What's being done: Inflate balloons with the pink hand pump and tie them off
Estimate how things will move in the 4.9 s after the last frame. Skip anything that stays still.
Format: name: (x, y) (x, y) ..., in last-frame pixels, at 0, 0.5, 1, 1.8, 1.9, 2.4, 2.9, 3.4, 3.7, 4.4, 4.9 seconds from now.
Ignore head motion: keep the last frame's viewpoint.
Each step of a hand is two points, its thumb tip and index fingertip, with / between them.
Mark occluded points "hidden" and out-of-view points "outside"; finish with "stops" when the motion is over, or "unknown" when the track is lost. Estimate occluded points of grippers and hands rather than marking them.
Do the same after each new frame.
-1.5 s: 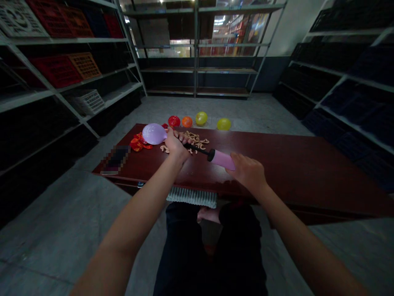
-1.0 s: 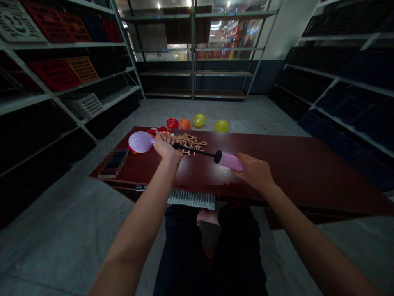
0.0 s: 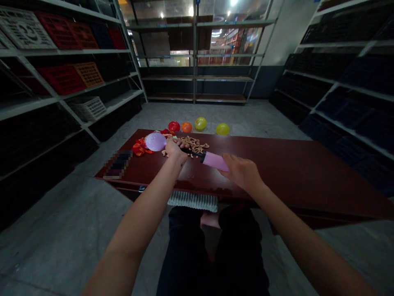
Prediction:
purple balloon: (155, 141) (141, 140) (146, 141) (133, 136) (132, 133) (145, 134) (162, 143) (143, 133) (142, 132) (155, 142) (135, 140)
pink hand pump: (209, 159) (217, 162) (203, 157) (210, 163) (211, 162) (212, 161) (207, 160) (217, 166) (217, 163) (206, 158) (214, 157)
left hand: (174, 135)/(175, 142) (156, 132)/(163, 141) (165, 133)/(173, 146) (154, 130)/(156, 137) (151, 126)/(155, 136) (167, 125)/(174, 141) (182, 138)/(181, 143) (164, 133)/(164, 138) (162, 126)/(168, 137) (173, 137)/(174, 144) (153, 133)/(156, 140)
right hand: (221, 167)/(225, 160) (229, 173)/(230, 164) (211, 170)/(214, 159) (225, 173)/(226, 160) (224, 174)/(225, 162) (219, 174)/(218, 165) (221, 169)/(222, 157) (229, 179)/(228, 167) (227, 175)/(225, 168) (218, 167)/(219, 153) (228, 167)/(231, 155)

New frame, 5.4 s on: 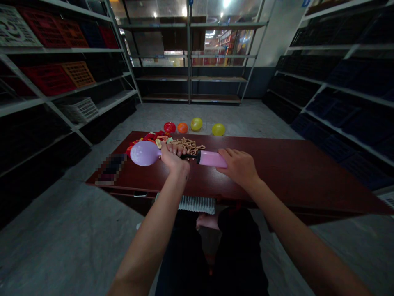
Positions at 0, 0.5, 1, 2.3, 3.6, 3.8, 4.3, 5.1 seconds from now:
purple balloon: (145, 153) (147, 152) (134, 140) (133, 143) (130, 146) (130, 151) (142, 148) (131, 150)
pink hand pump: (207, 158) (202, 166) (213, 166) (216, 162) (215, 162) (210, 163) (199, 168) (215, 164)
left hand: (163, 140)/(169, 151) (164, 143)/(169, 151) (149, 130)/(158, 143) (154, 133)/(160, 144) (151, 135)/(158, 145) (153, 140)/(159, 151) (165, 141)/(170, 154) (154, 139)/(161, 149)
right hand: (218, 165)/(220, 153) (214, 174)/(217, 166) (226, 175)/(228, 168) (229, 171)/(231, 165) (229, 171)/(232, 163) (222, 171)/(224, 162) (209, 174)/(213, 168) (227, 172)/(230, 165)

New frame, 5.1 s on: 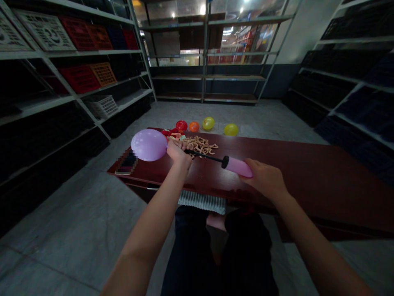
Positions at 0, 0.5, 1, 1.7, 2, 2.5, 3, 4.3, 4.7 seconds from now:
purple balloon: (149, 145) (167, 137) (148, 142) (161, 150) (157, 142) (141, 140) (160, 145) (165, 143) (166, 139)
pink hand pump: (229, 164) (222, 161) (228, 169) (218, 164) (216, 165) (229, 167) (222, 166) (228, 165) (231, 167)
left hand: (171, 136)/(176, 145) (190, 135)/(196, 146) (173, 139)/(175, 146) (186, 141)/(190, 152) (183, 139)/(182, 147) (166, 133)/(171, 143) (188, 136)/(195, 149) (195, 135)/(202, 149) (193, 138)/(194, 146)
right hand: (240, 173)/(244, 166) (229, 169)/(236, 164) (240, 177)/(245, 171) (226, 172)/(232, 164) (227, 175)/(233, 167) (238, 177)/(244, 170) (228, 176)/(235, 168) (234, 172)/(241, 169) (241, 175)/(249, 170)

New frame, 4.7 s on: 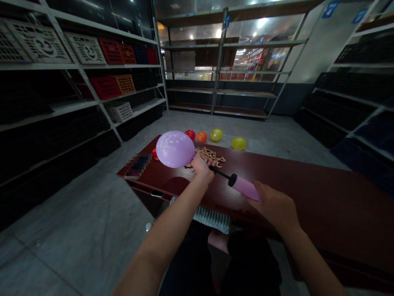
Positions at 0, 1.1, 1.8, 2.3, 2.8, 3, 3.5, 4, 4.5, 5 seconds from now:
purple balloon: (175, 149) (175, 152) (157, 147) (164, 141) (153, 138) (155, 139) (172, 139) (165, 143) (165, 140) (184, 152)
pink hand pump: (237, 183) (231, 181) (241, 180) (223, 175) (234, 182) (239, 183) (230, 174) (236, 179) (235, 177) (228, 177)
left hand: (201, 150)/(201, 158) (200, 151)/(204, 164) (182, 141)/(187, 152) (196, 142)/(199, 155) (182, 141)/(182, 150) (182, 140)/(184, 150) (202, 141)/(205, 155) (191, 145)/(190, 152) (192, 141)/(196, 151) (207, 154)/(209, 163)
right hand: (248, 193)/(256, 188) (238, 191)/(247, 186) (250, 190)/(255, 180) (228, 185)/(238, 178) (243, 193)/(252, 185) (247, 196)/(255, 189) (234, 184)/(245, 179) (244, 190)/(252, 185) (239, 185)/(245, 179) (235, 185)/(241, 181)

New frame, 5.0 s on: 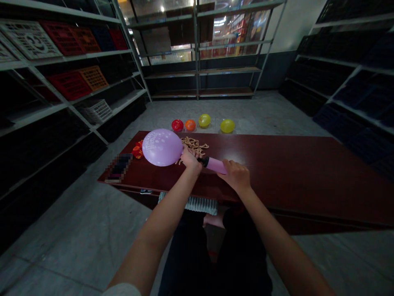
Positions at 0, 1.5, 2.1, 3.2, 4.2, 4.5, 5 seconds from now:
purple balloon: (163, 147) (152, 142) (124, 137) (131, 133) (138, 132) (122, 135) (141, 141)
pink hand pump: (212, 164) (212, 165) (212, 163) (219, 169) (211, 165) (217, 169) (211, 165)
left hand: (188, 145)/(190, 153) (181, 142)/(182, 152) (157, 132)/(161, 143) (165, 134)/(166, 142) (172, 133)/(176, 145) (159, 133)/(162, 143) (174, 137)/(180, 149)
right hand: (220, 170)/(225, 165) (219, 171)/(225, 165) (220, 170)/(226, 163) (228, 179)/(235, 171) (218, 175)/(226, 167) (226, 178)/(235, 171) (217, 173)/(225, 167)

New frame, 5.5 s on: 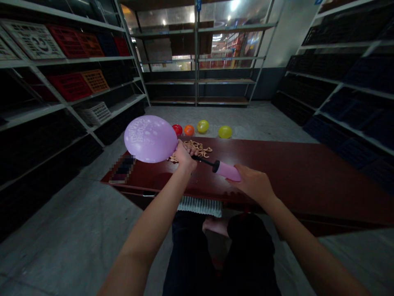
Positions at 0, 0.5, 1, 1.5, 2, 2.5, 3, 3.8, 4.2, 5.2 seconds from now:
purple balloon: (151, 139) (146, 148) (148, 135) (141, 142) (157, 139) (163, 120) (170, 117) (162, 112) (157, 108) (151, 114)
pink hand pump: (220, 169) (229, 172) (210, 164) (229, 168) (214, 148) (220, 136) stops
left hand: (180, 138)/(184, 149) (173, 141)/(177, 152) (181, 139)/(183, 150) (172, 139)/(174, 150) (185, 131)/(189, 140) (185, 117)/(189, 125) (191, 115)/(195, 124) (186, 110)/(190, 120) (183, 106)/(189, 116) (177, 109)/(180, 120)
right hand: (229, 178)/(236, 171) (239, 180)/(244, 175) (218, 173)/(225, 167) (239, 176)/(246, 170) (222, 154)/(227, 147) (229, 143)/(232, 137) (227, 143)/(232, 139) (233, 141)/(236, 136) (227, 142)/(232, 137) (231, 141)/(235, 135)

